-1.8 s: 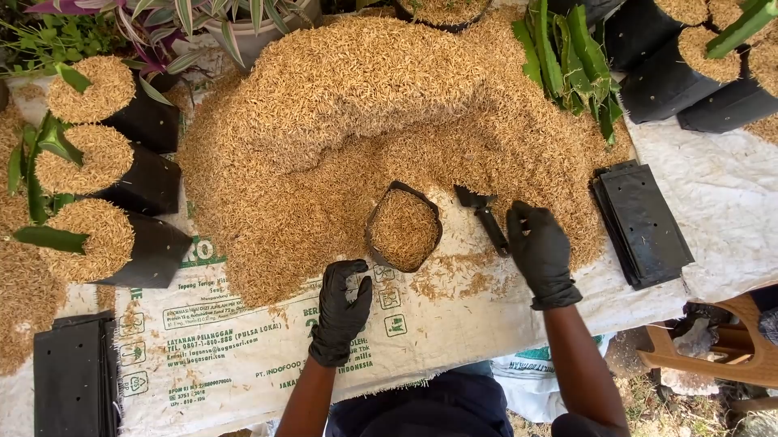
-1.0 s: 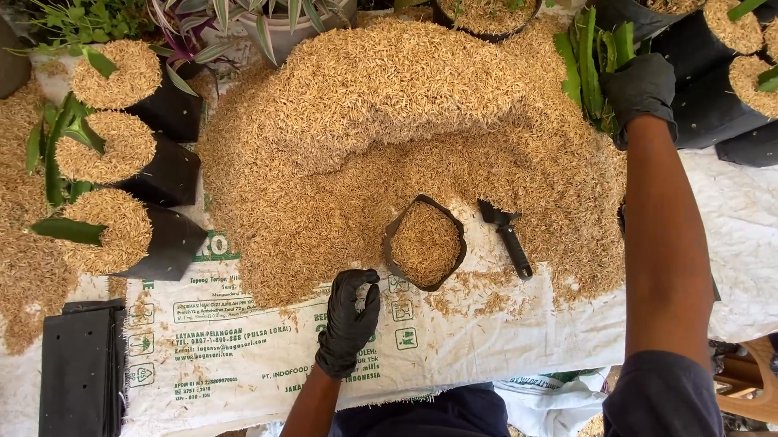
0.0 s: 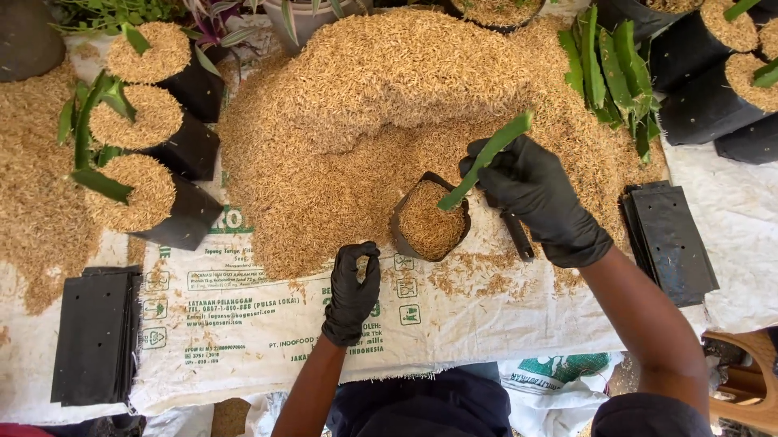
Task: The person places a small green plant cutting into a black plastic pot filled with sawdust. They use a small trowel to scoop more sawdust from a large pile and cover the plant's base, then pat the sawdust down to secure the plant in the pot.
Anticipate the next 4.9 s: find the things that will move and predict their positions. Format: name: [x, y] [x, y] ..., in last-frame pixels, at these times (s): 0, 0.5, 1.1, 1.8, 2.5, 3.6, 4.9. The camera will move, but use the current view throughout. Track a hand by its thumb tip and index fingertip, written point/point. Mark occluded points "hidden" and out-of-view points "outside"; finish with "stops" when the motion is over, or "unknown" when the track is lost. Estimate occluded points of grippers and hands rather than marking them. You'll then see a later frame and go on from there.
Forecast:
green cactus cutting: [484, 159] [446, 198] stops
small black trowel: [512, 223] [512, 223] [512, 223] [512, 223] [512, 223] [512, 223] [505, 197]
left hand: [372, 256]/[373, 244] [389, 258]/[376, 242] [440, 260]/[390, 205] [443, 257]/[394, 205] [446, 266]/[398, 205] [442, 210]/[440, 175] [438, 237]/[450, 189]
right hand: [472, 176]/[471, 147] [430, 216]/[429, 206] [438, 208]/[431, 201] [450, 212]/[442, 202] [434, 214]/[432, 203] [441, 215]/[441, 212] [503, 202]/[515, 203]

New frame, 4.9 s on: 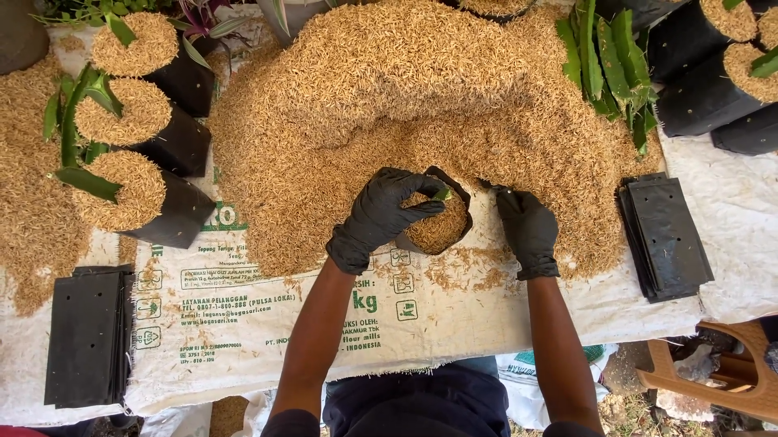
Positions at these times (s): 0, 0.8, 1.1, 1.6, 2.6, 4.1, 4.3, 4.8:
small black trowel: [501, 192] [493, 217] [503, 202] [535, 270] [518, 201] [500, 218] [486, 223] [491, 217]
left hand: [433, 233]/[445, 185] [422, 234]/[443, 189] [429, 228]/[444, 187] [439, 209]/[442, 186] [437, 221]/[437, 188] [434, 230]/[444, 183] [441, 226]/[445, 177] [435, 224]/[445, 185]
right hand: [499, 196]/[511, 197] [507, 233]/[517, 215] [518, 233]/[526, 214] [535, 279]/[542, 277] [515, 205]/[529, 201] [509, 247]/[523, 225] [499, 251]/[504, 228] [498, 246]/[505, 221]

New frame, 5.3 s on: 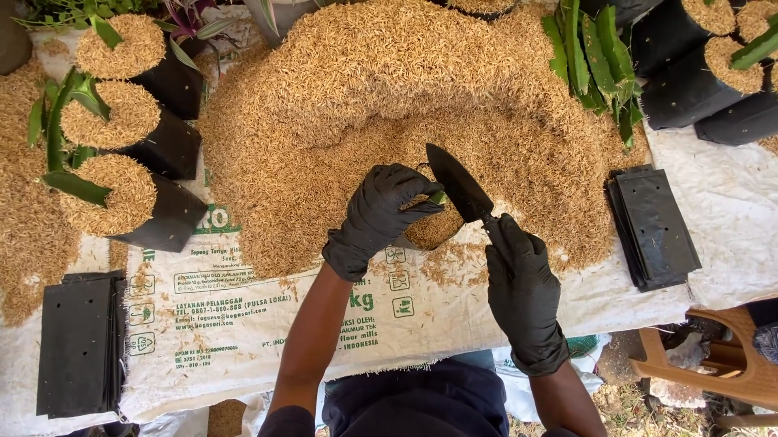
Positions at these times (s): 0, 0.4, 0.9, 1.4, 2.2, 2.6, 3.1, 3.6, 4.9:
small black trowel: [486, 218] [481, 220] [499, 215] [515, 258] [522, 205] [532, 242] [482, 282] [449, 261] [520, 272]
left hand: [431, 209]/[439, 178] [446, 206]/[448, 174] [453, 217]/[442, 176] [425, 214]/[433, 174] [428, 203]/[428, 158] [411, 216]/[408, 165] [376, 186]/[379, 158] [375, 195]/[368, 156] [431, 206]/[435, 184]
right hand: [494, 251]/[503, 225] [489, 251]/[498, 227] [501, 245]/[515, 220] [515, 266]/[521, 264] [525, 223]/[539, 210] [542, 266]/[554, 244] [506, 314]/[504, 275] [470, 278]/[462, 259] [541, 302]/[536, 268]

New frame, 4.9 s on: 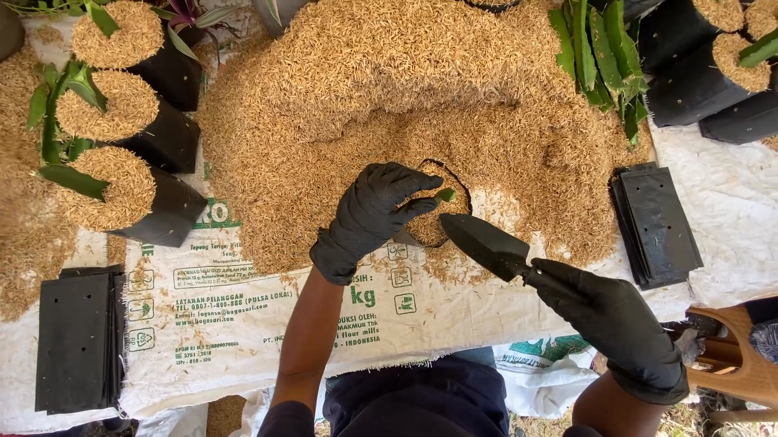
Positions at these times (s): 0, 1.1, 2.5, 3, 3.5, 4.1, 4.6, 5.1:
green cactus cutting: [444, 194] [444, 194] [444, 194] [460, 189] [457, 189] [456, 191] [458, 190] [451, 196]
small black trowel: [525, 269] [417, 250] [523, 187] [450, 169] [468, 176] [509, 215] [529, 250] [520, 241]
left hand: [437, 202]/[442, 179] [383, 176]/[391, 162] [441, 210]/[438, 179] [456, 198]/[443, 168] [457, 206]/[447, 176] [461, 203]/[452, 172] [455, 202]/[450, 169] [440, 206]/[429, 163]
right hand: [546, 300]/[542, 265] [424, 279]/[420, 260] [535, 211]/[536, 187] [469, 185]/[462, 156] [487, 189]/[482, 163] [528, 237]/[530, 215] [545, 274]/[553, 250] [519, 242]/[524, 242]

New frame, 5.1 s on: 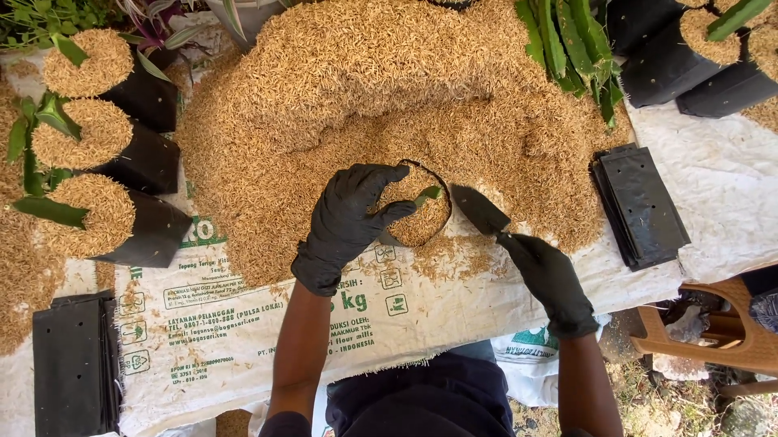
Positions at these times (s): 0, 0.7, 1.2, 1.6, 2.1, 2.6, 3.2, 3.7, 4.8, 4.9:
small black trowel: [501, 234] [471, 178] [491, 181] [483, 192] [460, 180] [482, 182] [489, 254] [474, 276] [522, 256] [523, 271]
left hand: [413, 207]/[398, 165] [388, 230]/[395, 174] [394, 222]/[392, 169] [434, 212]/[419, 168] [417, 199]/[404, 171] [387, 188]/[374, 160] [392, 188]/[393, 167] [389, 191]/[394, 170] [386, 209]/[403, 191] [394, 223]/[403, 198]
right hand: [498, 236]/[506, 235] [477, 189]/[484, 178] [516, 213]/[527, 181] [495, 219]/[499, 189] [477, 202]/[476, 173] [498, 210]/[503, 183] [507, 288]/[512, 255] [500, 311]/[496, 276] [541, 289]/[543, 260] [535, 292]/[538, 272]

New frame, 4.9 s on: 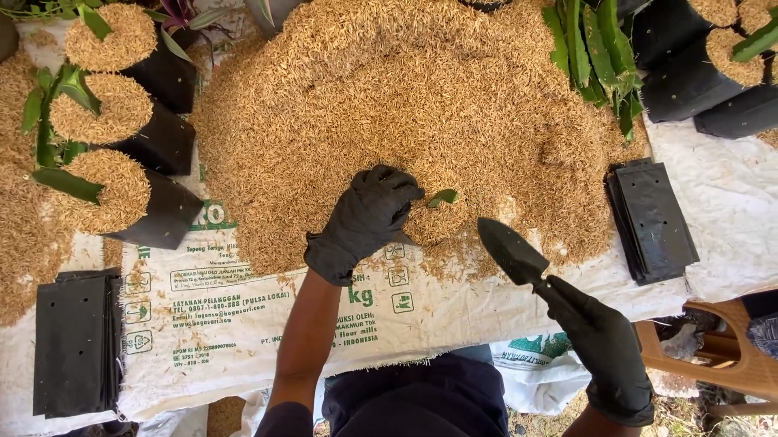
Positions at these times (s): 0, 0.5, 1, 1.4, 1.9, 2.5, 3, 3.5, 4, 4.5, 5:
small black trowel: [536, 279] [492, 220] [529, 241] [504, 286] [468, 275] [474, 268] [477, 271] [448, 254] [497, 281] stops
left hand: [410, 221]/[422, 197] [417, 202]/[420, 192] [400, 196]/[405, 178] [380, 189]/[397, 171] [373, 189]/[391, 168] [379, 196]/[392, 180] [337, 192]/[343, 191] [358, 191]/[360, 173] [396, 208]/[392, 182] [394, 202]/[413, 179] [398, 189]/[402, 188]
right hand: [548, 301]/[551, 281] [494, 226]/[503, 224] [547, 266]/[552, 243] [534, 323]/[523, 281] [501, 294]/[485, 274] [501, 292]/[488, 265] [509, 301]/[497, 268] [470, 285]/[461, 256] [517, 316]/[517, 278] [517, 322]/[513, 286] [519, 321]/[519, 283]

